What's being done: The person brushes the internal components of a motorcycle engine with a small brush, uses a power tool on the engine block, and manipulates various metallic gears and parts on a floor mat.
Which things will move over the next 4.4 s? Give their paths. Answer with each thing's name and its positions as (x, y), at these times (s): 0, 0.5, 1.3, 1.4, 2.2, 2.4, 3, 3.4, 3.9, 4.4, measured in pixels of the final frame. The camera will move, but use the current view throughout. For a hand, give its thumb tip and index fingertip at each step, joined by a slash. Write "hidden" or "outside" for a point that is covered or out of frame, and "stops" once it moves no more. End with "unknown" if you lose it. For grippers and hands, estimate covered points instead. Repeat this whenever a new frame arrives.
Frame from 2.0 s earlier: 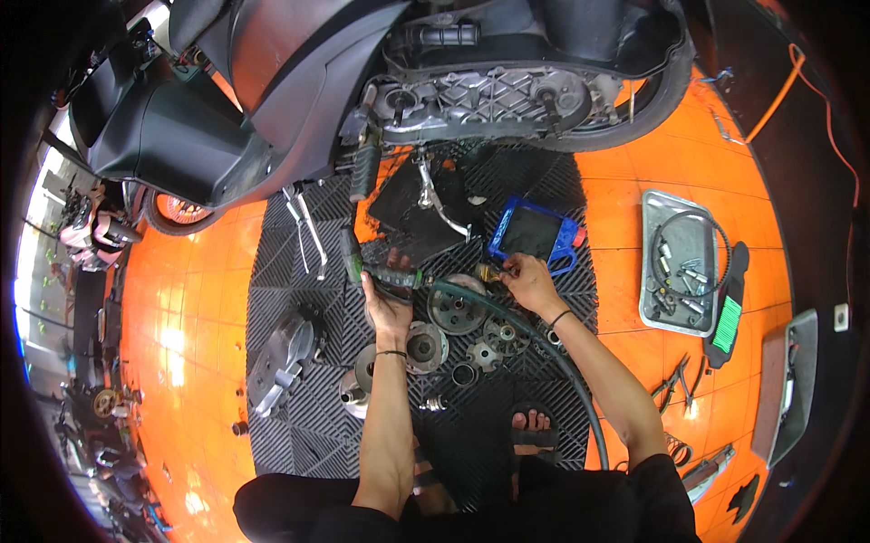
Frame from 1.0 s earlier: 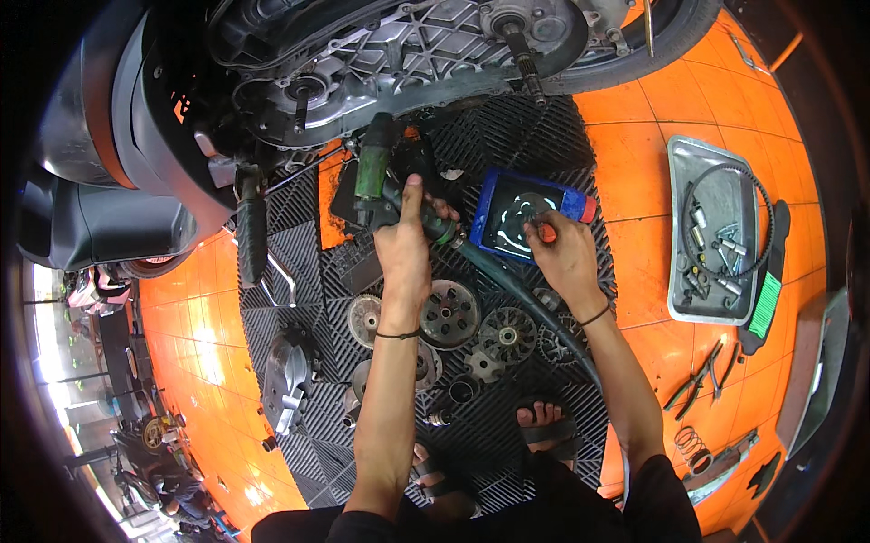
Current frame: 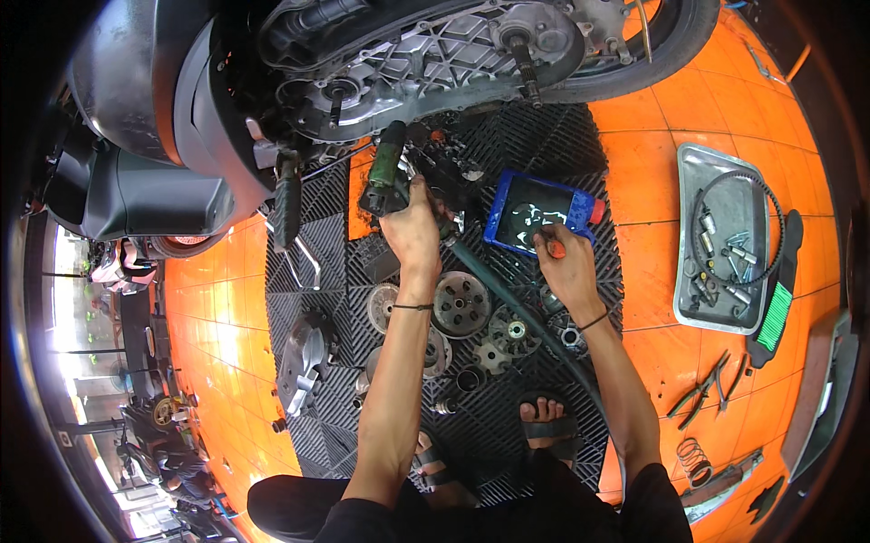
green spray nozzle with hose: (385, 172) (376, 183) (376, 180) (380, 177) (377, 189) (385, 199) (383, 228) (385, 232) (390, 226) (405, 229)
paintbrush with orange-tipped handle: (549, 240) (553, 242) (561, 238) (563, 236) (491, 142) (477, 111) (483, 93) (477, 92) (468, 96) (491, 84)
left hand: (420, 178)/(425, 185) (412, 187)/(413, 190) (410, 193)/(416, 203) (419, 188)/(423, 199) (413, 196)/(421, 203) (416, 203)/(424, 205) (404, 240)/(421, 252) (410, 242)/(426, 254) (415, 234)/(434, 247) (427, 243)/(445, 255)
right hand: (539, 236)/(545, 231) (546, 238)/(551, 231) (561, 237)/(565, 229) (560, 235)/(564, 227) (474, 140)/(484, 109) (479, 106)/(465, 83) (473, 94)/(454, 77) (473, 99)/(454, 81) (479, 100)/(450, 85) (487, 89)/(469, 74)

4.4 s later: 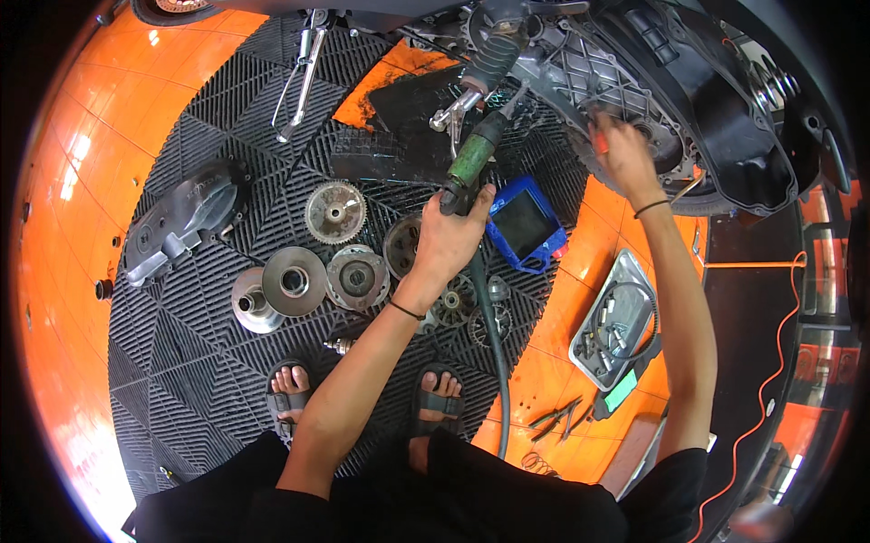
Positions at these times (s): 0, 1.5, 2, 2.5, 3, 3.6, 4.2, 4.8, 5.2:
green spray nozzle with hose: (472, 160) (545, 154) (519, 151) (507, 148) (514, 148) (531, 147) (503, 135) (468, 137) (468, 137)
paintbrush with orange-tipped handle: (598, 132) (604, 131) (572, 111) (562, 109) (579, 124) (584, 134) (545, 97) (545, 79) (544, 88)
left hand: (493, 188)/(480, 205) (548, 181)/(533, 185) (528, 176)/(512, 180) (519, 177)/(504, 186) (524, 179)/(509, 186) (538, 170)/(523, 178) (513, 158)/(501, 170) (484, 156)/(475, 168) (486, 157)/(478, 174)
right hand: (594, 131)/(592, 112) (592, 134)/(593, 96) (570, 112)/(578, 106) (563, 112)/(568, 102) (585, 133)/(586, 118) (574, 127)/(578, 111) (549, 106)/(550, 82) (535, 87)/(544, 93) (534, 97)/(543, 96)

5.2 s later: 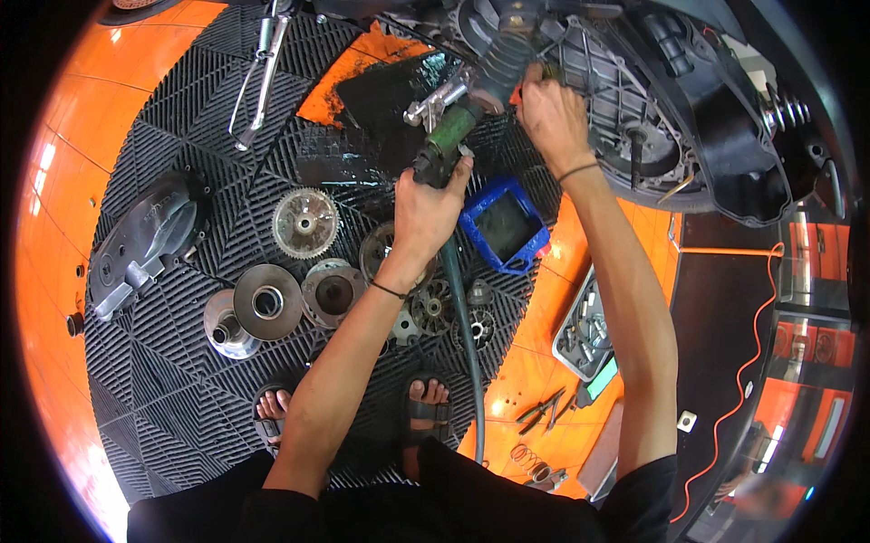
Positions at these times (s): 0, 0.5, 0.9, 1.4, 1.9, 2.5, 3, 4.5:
green spray nozzle with hose: (449, 137) (438, 137) (453, 134) (451, 133) (477, 123) (484, 118) (504, 125) (492, 121)
paintbrush with orange-tipped handle: (531, 81) (546, 104) (557, 123) (548, 103) (573, 137) (561, 129) (564, 123) (504, 242)
left hand: (469, 160)/(459, 177) (460, 166)/(449, 177) (468, 165)/(455, 174) (477, 161)/(466, 179) (495, 157)/(485, 166) (497, 158)/(484, 156) (512, 161)/(502, 168) (502, 162)/(491, 162)
right hand: (521, 91)/(530, 90) (523, 101)/(527, 98) (546, 115)/(555, 104) (547, 96)/(559, 87) (577, 125)/(577, 122) (571, 116)/(562, 108) (572, 110)/(566, 102) (504, 240)/(504, 248)

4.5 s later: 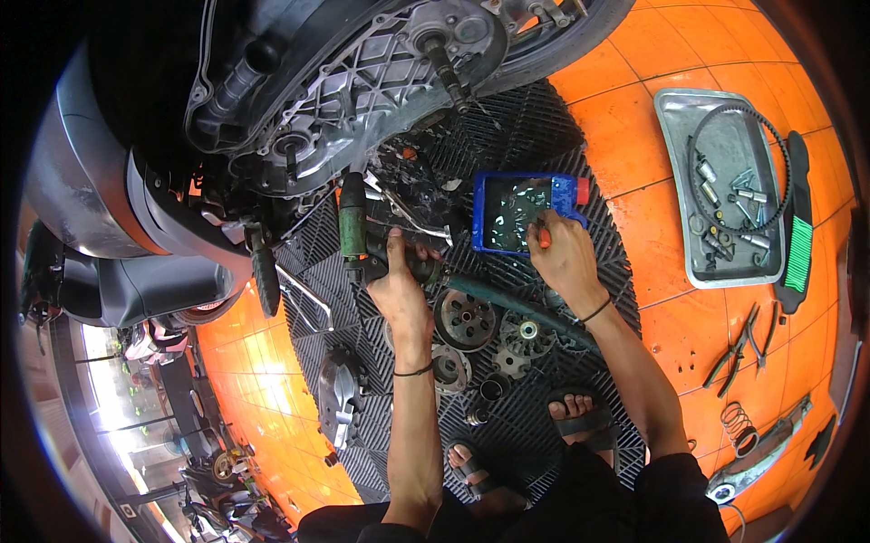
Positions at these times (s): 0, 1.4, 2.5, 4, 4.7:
green spray nozzle with hose: (353, 231) (350, 263) (352, 272) (366, 233) (353, 263)
paintbrush with orange-tipped handle: (540, 229) (561, 222) (411, 112) (383, 119) (542, 261)
left hand: (398, 232)/(400, 235) (385, 262)/(392, 260) (388, 268)/(393, 268) (405, 236)/(411, 238) (390, 260)/(393, 260)
right hand: (535, 229)/(548, 232) (556, 215)/(553, 209) (393, 109)/(403, 85) (394, 120)/(402, 98) (553, 277)/(532, 258)

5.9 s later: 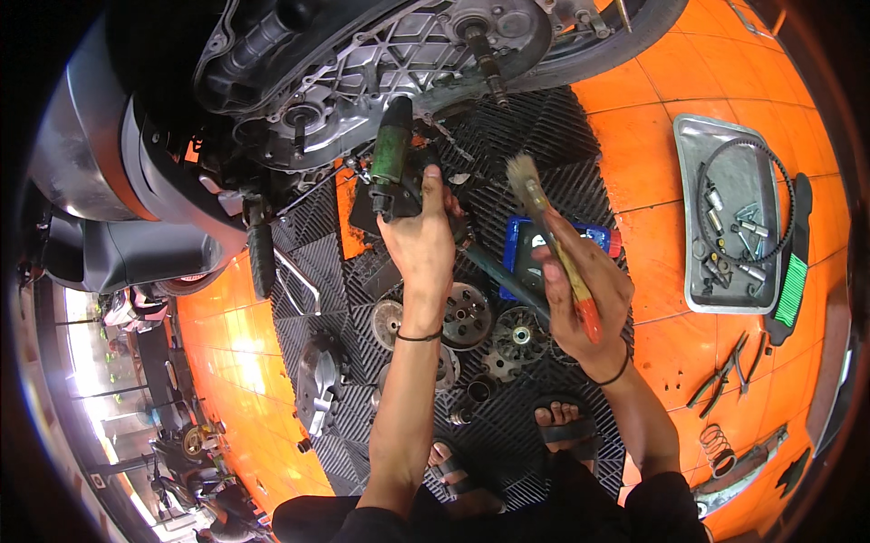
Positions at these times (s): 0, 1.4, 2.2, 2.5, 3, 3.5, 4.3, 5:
green spray nozzle with hose: (391, 159) (363, 171) (340, 232) (339, 247) (339, 254) (352, 236) (338, 255) (334, 256)
paintbrush with orange-tipped handle: (556, 248) (493, 188) (453, 94) (422, 87) (433, 78) (426, 80) (475, 181) (571, 278)
left hand: (432, 171)/(432, 178) (407, 180)/(404, 178) (380, 237)/(378, 235) (378, 247)/(378, 249) (374, 253)/(383, 261) (389, 241)/(399, 251) (374, 254)/(381, 260) (374, 254)/(375, 253)
right hand: (543, 261)/(553, 213) (486, 196)/(499, 157) (439, 86)/(445, 84) (413, 85)/(433, 84) (409, 76)/(422, 70) (403, 71)/(415, 63) (466, 186)/(469, 166) (564, 282)/(566, 267)

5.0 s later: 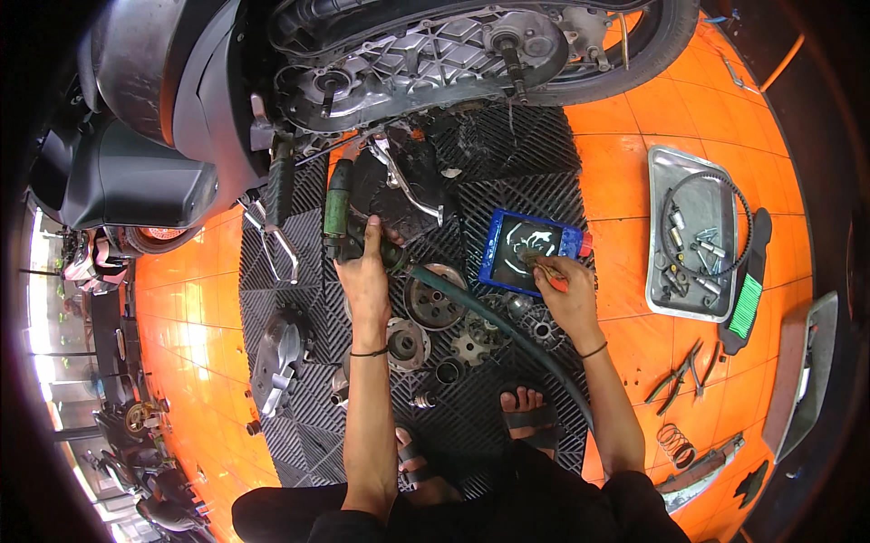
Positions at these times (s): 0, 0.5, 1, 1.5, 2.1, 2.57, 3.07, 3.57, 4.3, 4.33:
green spray nozzle with hose: (336, 214) (339, 208) (337, 208) (339, 205) (341, 205) (342, 205) (344, 210) (351, 204) (348, 210) (349, 211)
paintbrush with orange-tipped handle: (546, 269) (553, 272) (556, 279) (557, 277) (553, 279) (515, 228) (442, 80) (449, 76) (455, 59) (455, 59)
right hand: (540, 271)/(542, 259) (545, 277)/(548, 264) (553, 281)/(555, 272) (557, 279)/(556, 269) (559, 279)/(559, 271) (514, 236)/(522, 211) (428, 76)/(442, 75) (438, 78)/(445, 69) (439, 65)/(451, 58) (440, 65)/(452, 58)

